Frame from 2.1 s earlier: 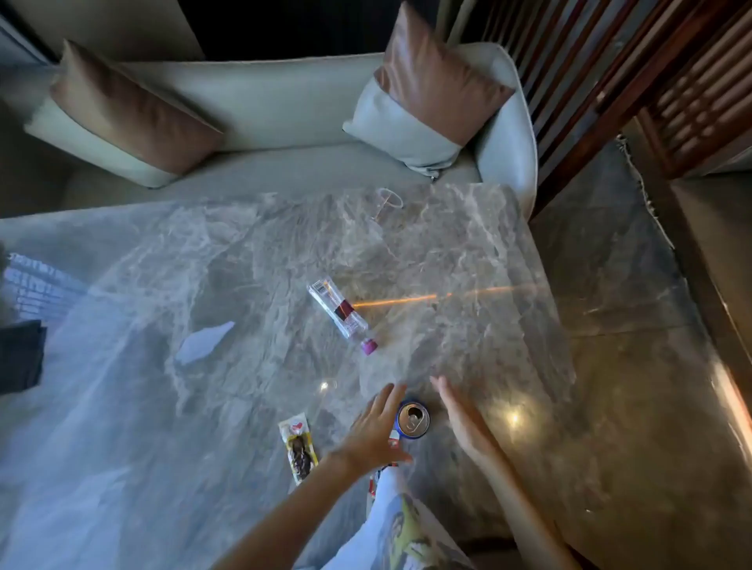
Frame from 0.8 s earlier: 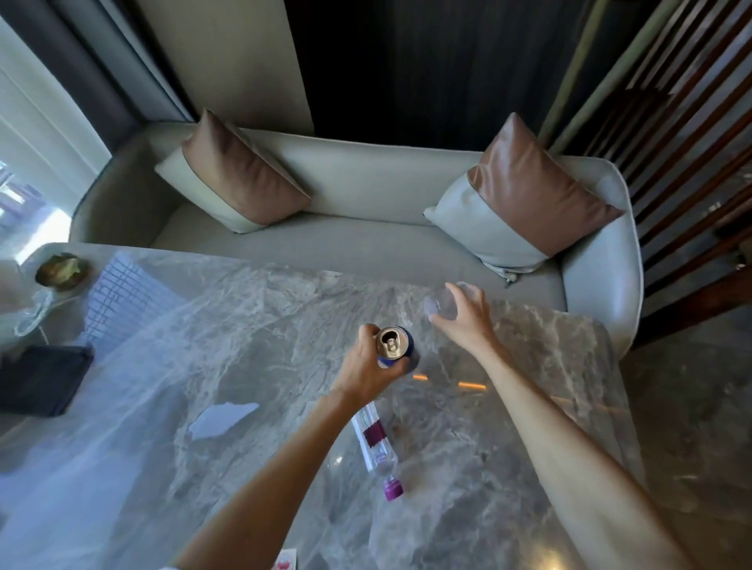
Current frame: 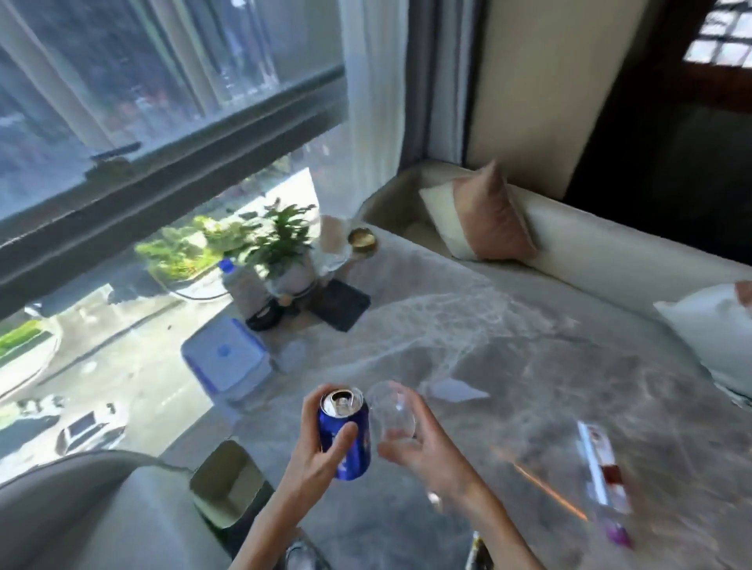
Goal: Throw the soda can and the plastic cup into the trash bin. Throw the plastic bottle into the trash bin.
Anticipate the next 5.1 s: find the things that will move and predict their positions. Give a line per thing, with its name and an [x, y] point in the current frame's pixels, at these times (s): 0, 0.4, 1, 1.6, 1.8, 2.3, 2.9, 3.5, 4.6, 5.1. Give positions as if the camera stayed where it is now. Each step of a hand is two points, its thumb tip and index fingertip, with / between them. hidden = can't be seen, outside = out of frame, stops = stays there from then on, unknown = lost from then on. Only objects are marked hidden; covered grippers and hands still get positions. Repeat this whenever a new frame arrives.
blue soda can: [345, 433] [11, 488] [118, 509] [214, 486] [225, 489] [229, 496] [235, 504] stops
clear plastic cup: [392, 413] [163, 421] [175, 442] [237, 470] [246, 475] hidden hidden hidden hidden hidden
left hand: [354, 428]/[341, 393] [8, 462]/[30, 448] [110, 495]/[109, 503] [218, 477]/[206, 488] [231, 481]/[218, 494] [223, 487]/[217, 490] [148, 516]/[146, 505] [305, 479]/[305, 442] [544, 450]/[554, 431] [602, 424]/[596, 411]
right hand: [374, 446]/[387, 386] [139, 444]/[165, 409] [160, 447]/[174, 441] [226, 480]/[236, 467] [238, 485]/[249, 465] [240, 485]/[245, 463] [170, 497]/[173, 466] [349, 511]/[373, 456] outside [656, 556]/[643, 551]

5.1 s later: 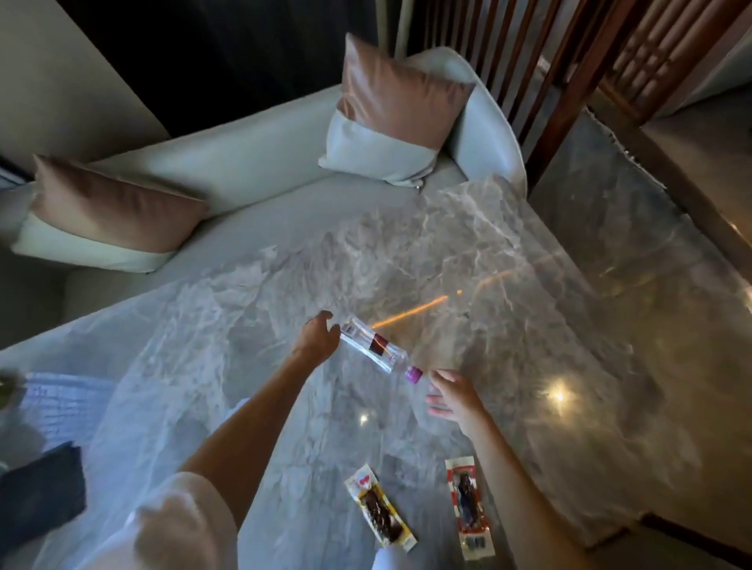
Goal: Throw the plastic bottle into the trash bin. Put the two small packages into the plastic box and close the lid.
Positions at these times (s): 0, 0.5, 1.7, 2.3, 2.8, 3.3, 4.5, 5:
plastic bottle with purple cap: [378, 347] [383, 352] outside outside outside outside outside hidden
left hand: [336, 328]/[329, 318] [351, 336]/[353, 340] outside outside outside outside outside outside
right hand: [430, 372]/[427, 373] [421, 376]/[419, 373] outside outside outside outside outside outside

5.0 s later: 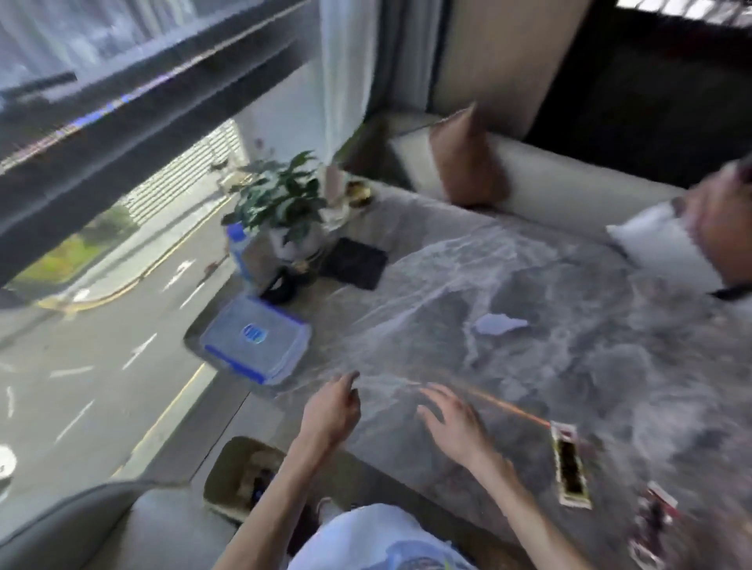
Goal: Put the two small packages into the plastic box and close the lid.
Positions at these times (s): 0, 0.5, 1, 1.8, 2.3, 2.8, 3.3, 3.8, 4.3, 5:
clear plastic box with blue latches: [256, 341] [256, 341] [256, 341] [256, 341] [256, 341] [257, 340] [330, 340] [496, 423] [503, 456] [498, 446]
clear plastic lid with blue label: [254, 335] [254, 335] [254, 335] [254, 335] [254, 335] [253, 334] [327, 331] [500, 415] [509, 448] [505, 438]
left hand: [354, 392]/[357, 371] [562, 423]/[565, 407] [500, 394]/[501, 380] [282, 302]/[290, 308] [296, 281]/[302, 285] [228, 329]/[202, 323] [304, 333]/[298, 332] [478, 399]/[468, 386] [481, 437]/[471, 425] [466, 425]/[470, 425]
right hand: [419, 409]/[417, 393] [682, 489]/[675, 470] [616, 443]/[611, 427] [372, 294]/[369, 287] [361, 284]/[363, 281] [283, 307]/[292, 303] [359, 325]/[358, 329] [534, 442]/[531, 452] [550, 475]/[545, 478] [550, 465]/[534, 470]

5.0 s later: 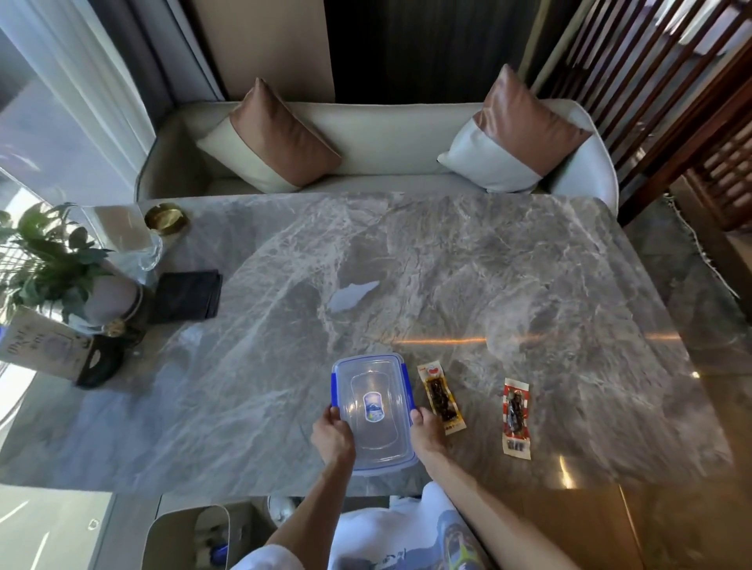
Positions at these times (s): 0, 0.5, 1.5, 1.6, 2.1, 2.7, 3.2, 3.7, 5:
yellow snack packet: [441, 397] [441, 397] [441, 397] [441, 397] [441, 397] [441, 397] [441, 397] [440, 398] [309, 439]
red snack packet: [516, 418] [516, 418] [516, 418] [516, 418] [516, 418] [516, 418] [516, 418] [518, 416] [317, 409]
clear plastic box with blue latches: [374, 415] [375, 438] [381, 431] [372, 433] [291, 431] [289, 425] stops
clear plastic lid with blue label: [374, 407] [375, 429] [491, 399] [500, 407] [382, 425] [375, 428] stops
left hand: [332, 414]/[340, 410] [334, 445]/[342, 432] [348, 398]/[354, 383] [321, 414]/[334, 409] [235, 453]/[243, 454] [242, 441]/[236, 423] [406, 373]/[403, 384] [451, 390]/[425, 392] [309, 423]/[320, 401]
right hand: [416, 412]/[408, 422] [422, 444]/[416, 430] [520, 404]/[515, 399] [528, 410]/[523, 403] [404, 415]/[408, 405] [382, 437]/[397, 406] [533, 393]/[531, 399] [524, 415]/[528, 421] [323, 380]/[326, 378]

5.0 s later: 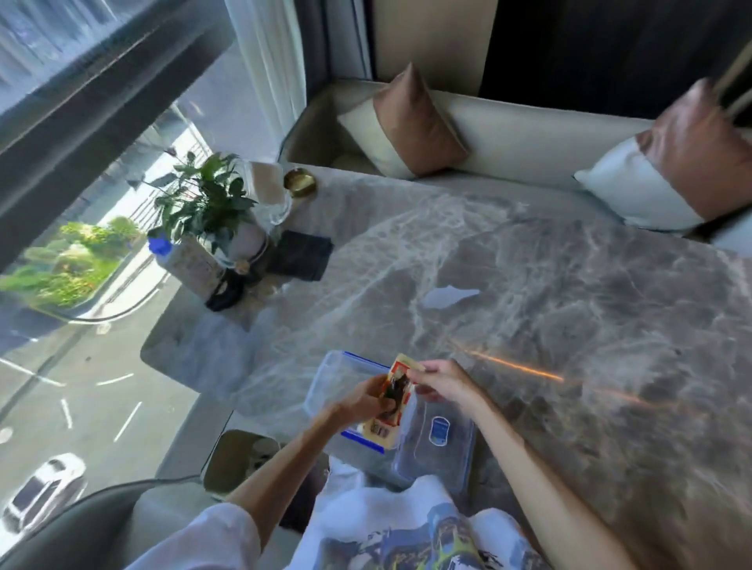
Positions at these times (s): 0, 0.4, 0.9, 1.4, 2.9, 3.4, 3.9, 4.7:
yellow snack packet: [378, 421] [354, 367] [365, 379] [369, 388] [364, 389] [366, 390] hidden hidden
red snack packet: [395, 397] [361, 363] [362, 393] [367, 402] stops
clear plastic lid with blue label: [438, 434] [438, 434] [438, 434] [438, 434] [438, 434] [438, 434] [438, 434] [474, 421]
left hand: [385, 408]/[399, 390] [333, 363]/[340, 349] [330, 377]/[336, 371] [339, 388]/[341, 371] [336, 389]/[336, 380] [337, 394]/[339, 381] [430, 373]/[439, 373] [457, 373]/[463, 360]
right hand: [407, 373]/[409, 371] [385, 364]/[387, 363] [385, 404]/[382, 399] [381, 404]/[389, 405] [375, 415]/[394, 387] [378, 412]/[386, 394] [474, 468]/[463, 464] [478, 475]/[495, 474]

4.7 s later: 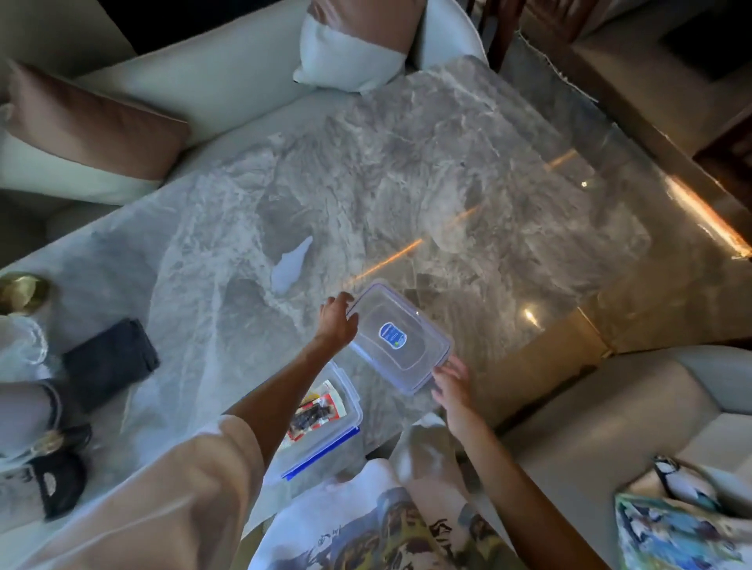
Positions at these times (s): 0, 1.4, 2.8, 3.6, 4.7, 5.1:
clear plastic lid with blue label: [395, 337] [300, 416] [296, 417] stops
left hand: [352, 319]/[348, 304] [254, 446]/[240, 441] [275, 396]/[278, 371] [273, 406]/[270, 369] [306, 478]/[288, 430] [303, 470]/[288, 431]
right hand: [429, 372]/[438, 357] [338, 393]/[337, 368] [308, 421]/[320, 355] [307, 422]/[318, 356] [331, 429]/[341, 448] [330, 469]/[305, 418]

